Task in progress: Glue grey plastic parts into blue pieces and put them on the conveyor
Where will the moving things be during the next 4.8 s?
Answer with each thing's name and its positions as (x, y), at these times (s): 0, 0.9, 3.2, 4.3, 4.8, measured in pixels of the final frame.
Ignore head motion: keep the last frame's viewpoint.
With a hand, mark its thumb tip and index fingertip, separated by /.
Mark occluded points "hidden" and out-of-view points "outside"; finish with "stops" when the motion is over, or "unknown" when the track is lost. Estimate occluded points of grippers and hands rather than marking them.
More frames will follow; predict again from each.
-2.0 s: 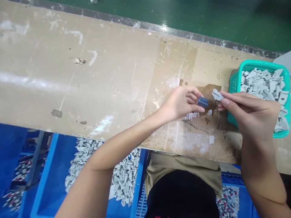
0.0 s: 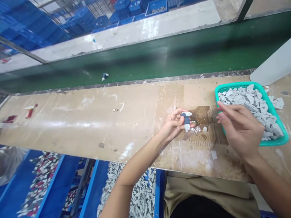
blue plastic piece: (186, 119) (175, 107) (134, 73) stops
small grey plastic part: (188, 114) (175, 106) hidden hidden hidden
blue plastic piece: hidden (264, 59) (218, 65) (181, 104) (180, 99)
small grey plastic part: hidden hidden (240, 95) (193, 120) (191, 123)
left hand: (188, 119)/(187, 114) (175, 105)/(176, 104) (210, 69)/(211, 68) (182, 105)/(183, 97) (178, 102)/(182, 96)
right hand: (220, 115)/(220, 102) (229, 113)/(226, 109) (240, 99)/(234, 96) (198, 122)/(193, 121) (196, 125)/(192, 124)

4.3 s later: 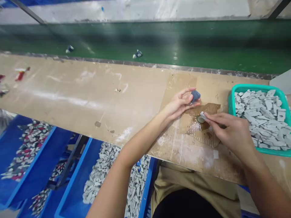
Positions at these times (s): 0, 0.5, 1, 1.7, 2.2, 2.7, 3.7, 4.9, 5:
blue plastic piece: (196, 96) (189, 94) (190, 97) (194, 103) (209, 117) (212, 117) (220, 112) (290, 88) (270, 73)
small grey plastic part: (203, 115) (200, 118) (199, 119) (212, 111) (216, 114) (213, 114) (214, 112) (201, 96) (199, 85)
left hand: (194, 97)/(197, 89) (192, 94)/(197, 88) (195, 94)/(198, 91) (200, 109)/(198, 104) (212, 125)/(208, 116) (214, 124)/(209, 116) (213, 118)/(212, 107) (197, 96)/(194, 81) (196, 86)/(190, 70)
right hand: (209, 118)/(203, 116) (205, 122)/(200, 120) (203, 122)/(199, 122) (218, 115)/(215, 109) (224, 116)/(218, 111) (221, 118)/(215, 112) (228, 117)/(227, 104) (235, 121)/(229, 116) (236, 121)/(228, 117)

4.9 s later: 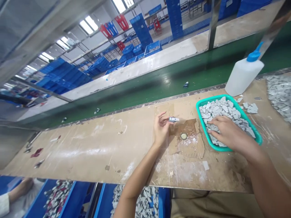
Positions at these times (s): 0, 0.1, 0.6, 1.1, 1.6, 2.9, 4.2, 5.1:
blue plastic piece: (172, 120) (172, 111) (166, 90) (102, 108) stops
small grey plastic part: (174, 119) (173, 110) hidden hidden hidden hidden hidden hidden
blue plastic piece: (186, 85) (186, 85) (186, 85) (183, 85) (180, 84) (151, 129) (160, 129) (177, 134)
small grey plastic part: hidden hidden hidden (209, 114) (209, 116) (180, 136) (179, 135) (182, 131)
left hand: (171, 120)/(164, 111) (170, 112)/(162, 103) (164, 91)/(161, 88) (178, 91)/(175, 86) (172, 87)/(172, 87) (167, 119)/(168, 115) (173, 122)/(173, 121) (186, 139)/(183, 133)
right hand: (209, 129)/(206, 125) (210, 128)/(206, 126) (222, 132)/(204, 125) (212, 117)/(209, 114) (210, 117)/(207, 113) (184, 138)/(180, 136) (184, 138)/(179, 136) (188, 132)/(179, 129)

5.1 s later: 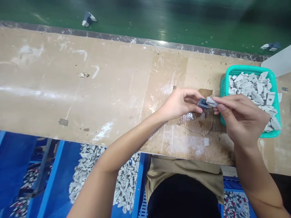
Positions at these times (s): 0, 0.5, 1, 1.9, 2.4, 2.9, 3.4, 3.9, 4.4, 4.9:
blue plastic piece: (203, 104) (205, 105) (196, 104) (185, 103) (179, 91) (172, 79) (162, 36) (148, 32) stops
small grey plastic part: (211, 102) (208, 100) (203, 99) (207, 104) (199, 85) (193, 67) hidden hidden hidden hidden
blue plastic piece: (273, 47) (273, 47) (273, 47) (273, 47) (273, 47) (273, 47) (273, 47) outside hidden (180, 69)
small grey plastic part: hidden hidden hidden hidden hidden (252, 90) (271, 88) (256, 87) (235, 95) (196, 104)
left hand: (205, 113)/(203, 104) (206, 110)/(209, 105) (201, 108)/(207, 102) (197, 98)/(212, 95) (203, 94)/(195, 80) (194, 71)/(188, 65) (173, 24)/(172, 20) (201, 42)/(203, 34) (203, 79)/(200, 81) (186, 77)/(183, 74)
right hand: (218, 105)/(216, 97) (219, 107)/(214, 99) (216, 109)/(204, 102) (242, 101)/(241, 93) (236, 102)/(231, 102) (257, 89)/(248, 85) (281, 85)/(260, 86) (269, 88)/(249, 84) (237, 101)/(230, 93) (204, 109)/(196, 107)

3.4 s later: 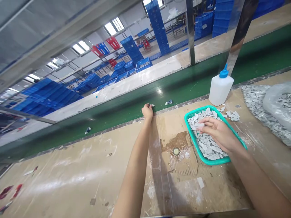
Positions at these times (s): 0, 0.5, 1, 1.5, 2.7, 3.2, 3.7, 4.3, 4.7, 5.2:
blue plastic piece: (152, 106) (104, 133) stops
blue plastic piece: (170, 102) (165, 105) (159, 142) (145, 145) (168, 135) (186, 146) (192, 144) (190, 142) (185, 143) (175, 139)
small grey plastic part: (200, 125) (195, 127) (184, 138) (172, 150) (172, 149) (173, 147) (171, 150) (169, 150) (169, 151) (163, 143)
left hand: (151, 105)/(150, 103) (168, 105)/(167, 102) (165, 135)/(168, 133) (153, 141)/(155, 137) (164, 143)/(163, 141) (178, 157)/(176, 152) (175, 156)/(174, 153) (173, 155)/(173, 150) (169, 151)/(172, 148) (164, 150)/(165, 141)
right hand: (197, 126)/(199, 123) (195, 129)/(194, 124) (186, 142)/(183, 137) (177, 152)/(174, 152) (177, 152)/(172, 150) (178, 147)/(172, 145) (179, 151)/(166, 151) (177, 155)/(165, 154) (179, 155)/(167, 154) (195, 132)/(189, 125)

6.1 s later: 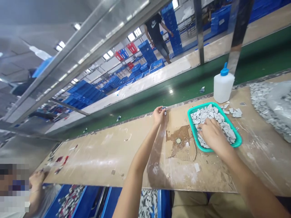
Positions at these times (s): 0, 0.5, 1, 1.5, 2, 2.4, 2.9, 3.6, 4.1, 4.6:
blue plastic piece: (164, 110) (156, 108) (153, 107) stops
blue plastic piece: (202, 90) (202, 90) (197, 93) (184, 96) (158, 127) (135, 136) (128, 137) (128, 137) (131, 136) (143, 133)
small grey plastic part: hidden hidden hidden hidden (194, 120) (183, 131) (176, 139) (180, 139) (174, 140) (174, 141)
left hand: (165, 109)/(163, 107) (166, 100)/(162, 99) (196, 93)/(192, 92) (187, 97)/(184, 97) (169, 124)/(169, 123) (158, 130)/(163, 127) (156, 129)/(160, 126) (154, 129)/(159, 126) (153, 128)/(158, 125) (158, 126)/(161, 124)
right hand: (201, 129)/(199, 129) (203, 128)/(199, 131) (204, 127)/(198, 128) (199, 115)/(196, 115) (188, 123)/(191, 118) (178, 134)/(180, 128) (176, 141)/(176, 138) (183, 142)/(180, 138) (175, 141)/(176, 139) (176, 142)/(175, 142)

